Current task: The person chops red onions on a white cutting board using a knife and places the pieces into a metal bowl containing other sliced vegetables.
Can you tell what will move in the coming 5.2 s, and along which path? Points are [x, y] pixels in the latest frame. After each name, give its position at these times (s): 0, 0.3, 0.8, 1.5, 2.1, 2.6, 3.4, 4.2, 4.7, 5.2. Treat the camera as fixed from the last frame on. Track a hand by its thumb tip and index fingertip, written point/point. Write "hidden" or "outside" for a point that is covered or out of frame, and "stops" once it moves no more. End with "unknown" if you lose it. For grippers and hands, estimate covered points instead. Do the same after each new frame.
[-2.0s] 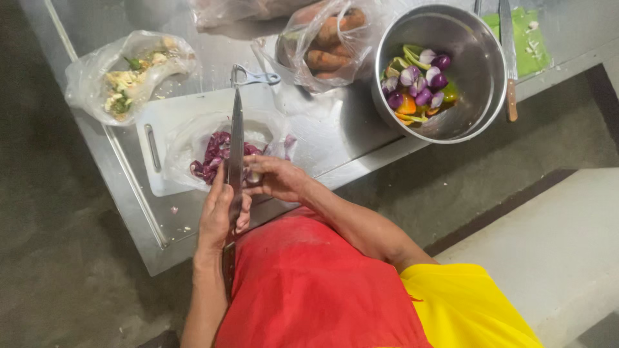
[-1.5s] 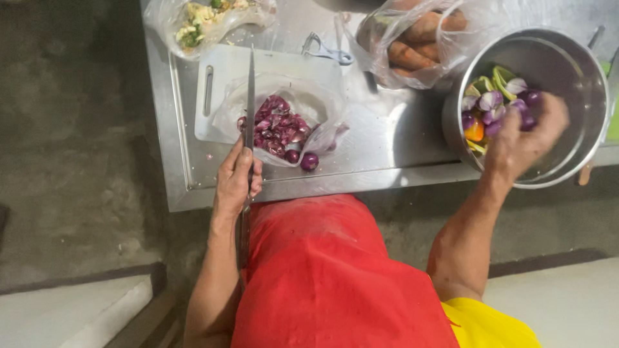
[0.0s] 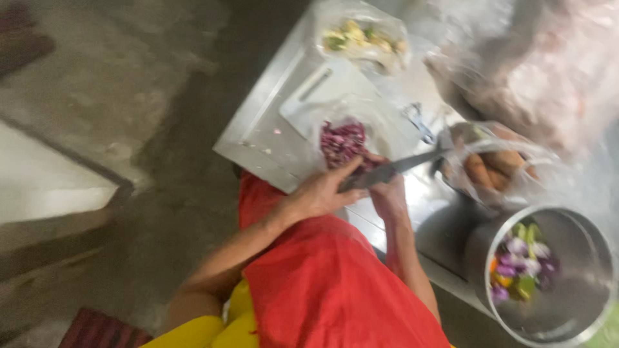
large kitchen knife: [382, 173] [388, 175] [382, 169] [377, 165] [362, 135] [384, 163] [378, 163] [355, 123] [376, 148] [380, 159]
left hand: [362, 196]/[357, 153] [370, 199]/[367, 152] [363, 189]/[363, 155] [360, 189]/[357, 154] [345, 154]/[350, 151] [364, 186]/[365, 151] [358, 182]/[359, 147] [342, 146]/[346, 133] [356, 170]/[360, 143] [360, 178]/[364, 144]
right hand: [364, 176]/[367, 157] [368, 180]/[375, 157] [366, 176]/[369, 156] [365, 175]/[366, 157] [371, 180]/[372, 157] [370, 171]/[376, 156] [370, 170]/[376, 154] [367, 174]/[375, 155] [369, 168]/[370, 154] [369, 164]/[366, 152]

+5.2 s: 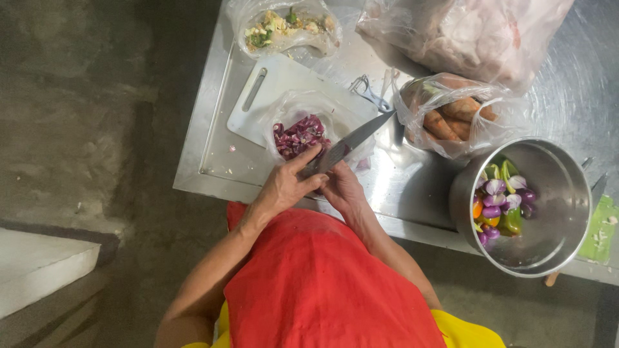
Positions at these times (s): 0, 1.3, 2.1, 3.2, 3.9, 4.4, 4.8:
large kitchen knife: [336, 154] [336, 157] [321, 144] [334, 165] [308, 139] [324, 151] [326, 145]
small red onion: [325, 162] [324, 164] [325, 159] [324, 161] [308, 174] [327, 161] [327, 159]
left hand: [322, 178]/[317, 143] [322, 183]/[317, 146] [310, 171]/[306, 147] [319, 189]/[312, 148] [303, 161]/[298, 151] [314, 172]/[306, 147] [315, 172]/[310, 145]
right hand: [329, 159]/[324, 148] [332, 162]/[325, 153] [332, 165]/[328, 150] [326, 172]/[323, 151] [315, 178]/[308, 163] [326, 165]/[325, 146] [325, 165]/[324, 147]

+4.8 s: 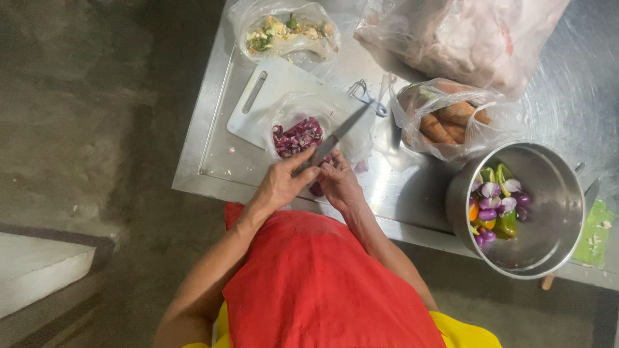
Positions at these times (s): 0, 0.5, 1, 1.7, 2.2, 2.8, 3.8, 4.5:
large kitchen knife: [327, 146] [327, 146] [336, 157] [337, 158] [331, 157] [315, 141] [332, 164] [328, 153]
left hand: [316, 173]/[311, 146] [317, 169]/[313, 143] [322, 183]/[315, 146] [322, 185]/[314, 147] [318, 181]/[313, 150] [306, 168]/[306, 142] [315, 190]/[310, 152] [315, 175]/[312, 150]

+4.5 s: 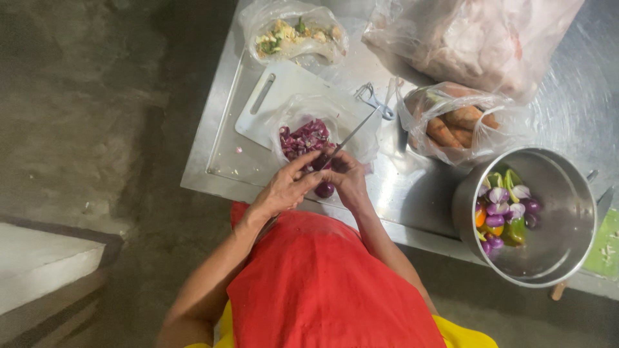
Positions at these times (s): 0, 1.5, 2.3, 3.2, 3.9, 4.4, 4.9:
large kitchen knife: [332, 155] [335, 158] [320, 149] [331, 154] [328, 154] [315, 142] [332, 161]
left hand: [319, 176]/[317, 152] [317, 177]/[321, 152] [309, 167]/[307, 144] [318, 176]/[318, 149] [314, 175]/[313, 147] [305, 165]/[305, 144] [317, 184]/[314, 150]
right hand: [319, 172]/[324, 152] [327, 169]/[328, 150] [332, 167]/[334, 150] [326, 170]/[331, 152] [328, 172]/[327, 152] [331, 175]/[326, 153] [334, 168]/[328, 148]

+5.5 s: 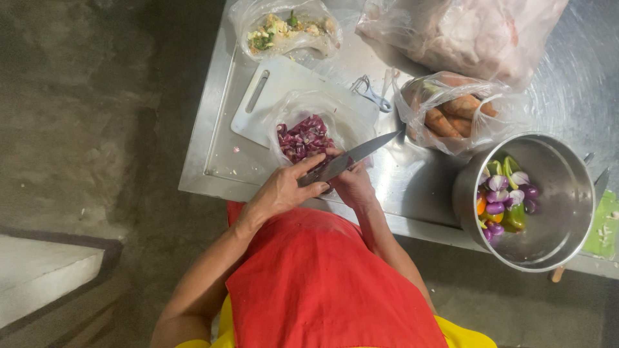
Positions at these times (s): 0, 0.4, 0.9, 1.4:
right hand: [337, 169]/[329, 151] [333, 171]/[325, 157] [330, 173]/[323, 153] [325, 175]/[325, 152]

